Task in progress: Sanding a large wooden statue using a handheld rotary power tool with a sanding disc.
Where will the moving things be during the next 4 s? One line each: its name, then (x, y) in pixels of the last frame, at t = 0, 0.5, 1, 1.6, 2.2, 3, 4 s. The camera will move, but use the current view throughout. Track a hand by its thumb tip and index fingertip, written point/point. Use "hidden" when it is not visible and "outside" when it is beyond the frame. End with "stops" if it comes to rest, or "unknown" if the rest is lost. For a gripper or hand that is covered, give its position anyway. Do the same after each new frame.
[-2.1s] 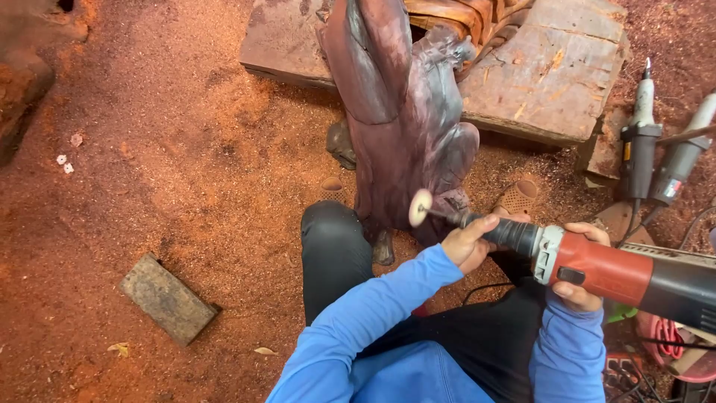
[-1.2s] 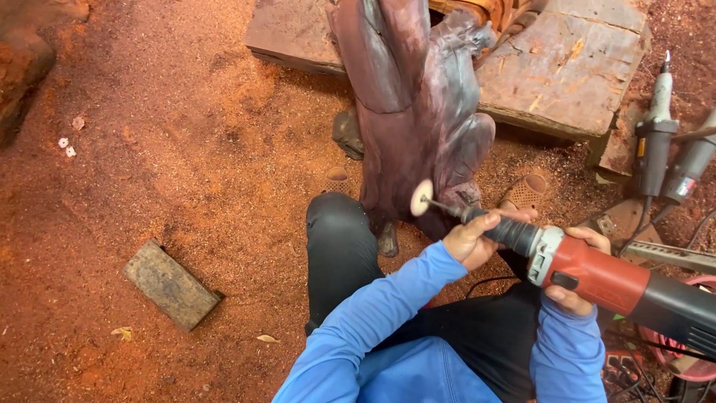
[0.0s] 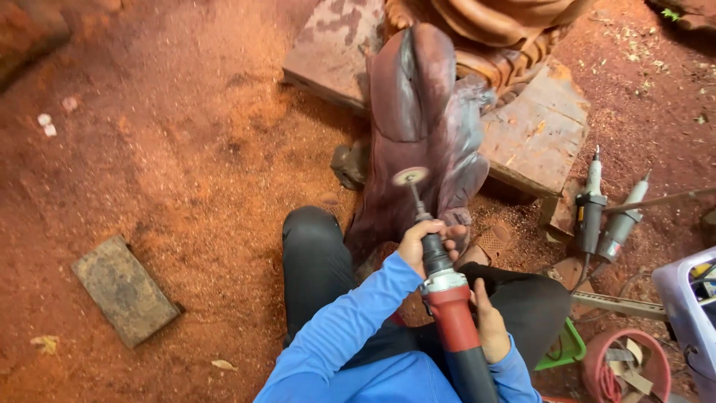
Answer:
red and black rotary sander: (453, 318) (441, 238) (397, 219) (412, 198) (419, 191) (425, 195) (431, 210)
left hand: (442, 223)/(443, 234) (485, 169)/(471, 169) (448, 163)/(436, 164) (466, 149)/(460, 153) (467, 144)/(462, 149) (455, 134)/(453, 141) (466, 157)/(462, 161)
right hand: (471, 313)/(502, 267) (463, 230)/(479, 198) (413, 209)/(437, 190) (422, 186)/(449, 170) (429, 180)/(455, 166) (441, 183)/(458, 160) (451, 199)/(467, 179)

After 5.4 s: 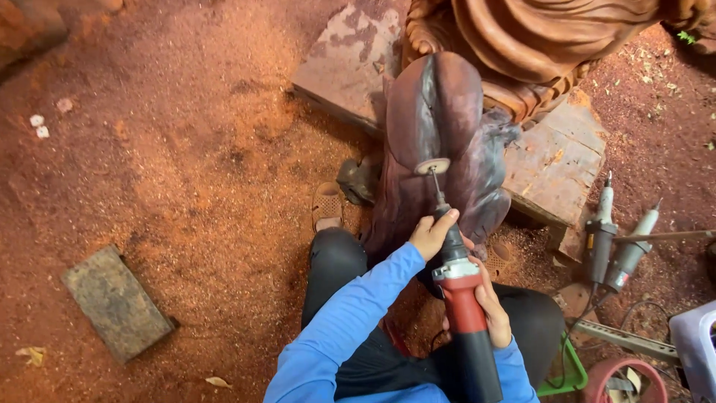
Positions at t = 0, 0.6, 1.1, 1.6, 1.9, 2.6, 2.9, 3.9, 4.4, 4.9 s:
red and black rotary sander: (464, 305) (457, 295) (458, 313) (465, 338) (460, 363) (484, 395) (482, 372) (505, 356) (512, 365) (505, 372)
left hand: (457, 211)/(464, 244) (444, 205)/(452, 234) (451, 222)/(454, 245) (443, 244)/(466, 273) (430, 276)/(445, 297) (455, 297)/(473, 318) (457, 269)/(477, 283) (490, 255)/(492, 275) (487, 267)/(491, 281) (478, 274)/(485, 287)
right hand: (477, 286)/(467, 257) (467, 275)/(458, 250) (469, 294)/(463, 266) (470, 319)/(465, 290) (459, 361)/(453, 313) (490, 384)/(481, 336) (489, 362)/(484, 317) (519, 346)/(508, 302) (527, 353)/(512, 309) (516, 359)/(505, 316)

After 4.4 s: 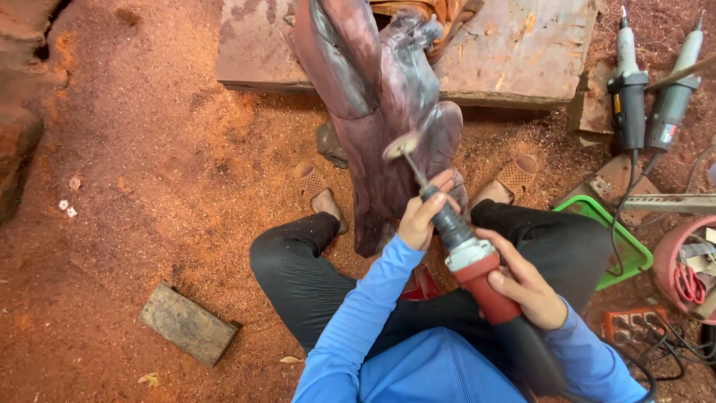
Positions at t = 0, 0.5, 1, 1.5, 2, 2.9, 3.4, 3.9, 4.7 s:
red and black rotary sander: (488, 288) (483, 297) (492, 307) (507, 298) (524, 298) (532, 293) (518, 264) (540, 264) (600, 199)
left hand: (444, 196)/(457, 208) (437, 207)/(453, 216) (446, 218)/(461, 227) (443, 199)/(451, 221) (455, 201)/(476, 207) (456, 208)/(474, 215) (451, 172)/(456, 164) (477, 163)/(475, 152) (507, 118)/(498, 121)
right hand: (489, 276)/(477, 231) (485, 283)/(475, 240) (488, 289)/(476, 248) (477, 328)/(517, 234) (489, 309)/(528, 250) (486, 309)/(518, 248) (467, 277)/(509, 218) (482, 277)/(529, 214) (555, 215)/(583, 155)

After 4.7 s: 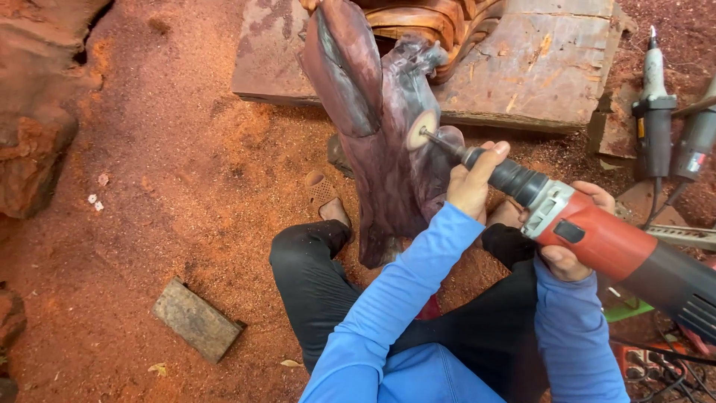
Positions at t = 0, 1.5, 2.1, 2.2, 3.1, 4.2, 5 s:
red and black rotary sander: (594, 236) (584, 241) (572, 242) (562, 243) (496, 327) (643, 385) (572, 358)
left hand: (502, 146)/(497, 146) (490, 159)/(476, 152) (472, 173)/(471, 158) (463, 178)/(469, 166) (439, 247)/(464, 258) (533, 316)/(550, 311) (479, 283)/(502, 288)
right hand: (546, 249)/(582, 188) (536, 256)/(566, 194) (531, 263)/(550, 200) (525, 264)/(542, 200) (457, 343)/(481, 282) (598, 389)/(633, 338) (528, 363)/(556, 315)

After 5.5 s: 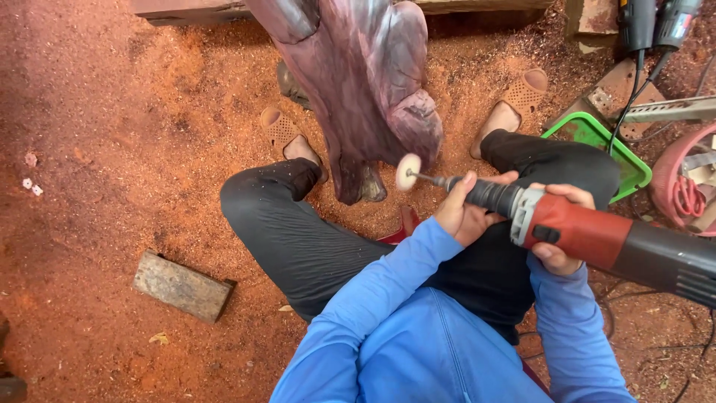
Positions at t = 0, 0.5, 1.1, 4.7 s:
red and black rotary sander: (577, 229) (565, 205) (480, 220) (600, 181)
left hand: (473, 171)/(509, 179) (487, 164)/(522, 169) (404, 170)/(424, 167) (496, 153)/(541, 146)
right hand: (539, 248)/(556, 189) (531, 227)/(559, 169) (585, 345)/(652, 218) (715, 203)/(709, 179)

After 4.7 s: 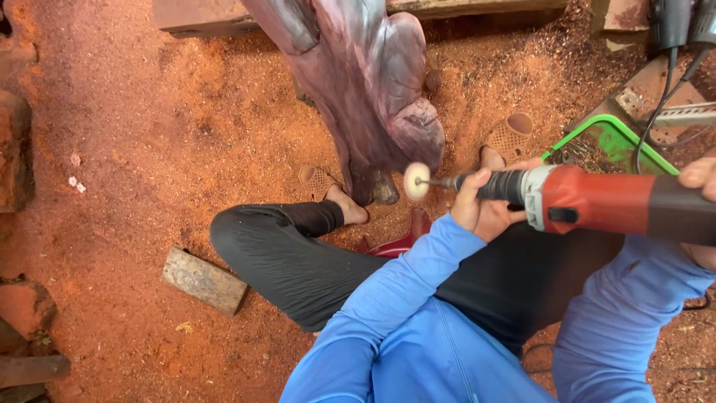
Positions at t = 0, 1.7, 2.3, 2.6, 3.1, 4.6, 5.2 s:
red and black rotary sander: (595, 201) (609, 214) (591, 215) (551, 214) (536, 250) (420, 250) (405, 244)
left hand: (487, 170)/(534, 163) (511, 177)/(540, 177) (496, 183)/(532, 181) (469, 184)/(503, 182) (457, 189)/(492, 185) (398, 180)/(404, 191) (388, 175)/(397, 175)
right hand: outside/(715, 202) (712, 263)/outside (714, 283)/(702, 215) (685, 257)/(690, 189) (658, 342)/(672, 288) (437, 340)/(449, 308) (414, 328)/(413, 302)

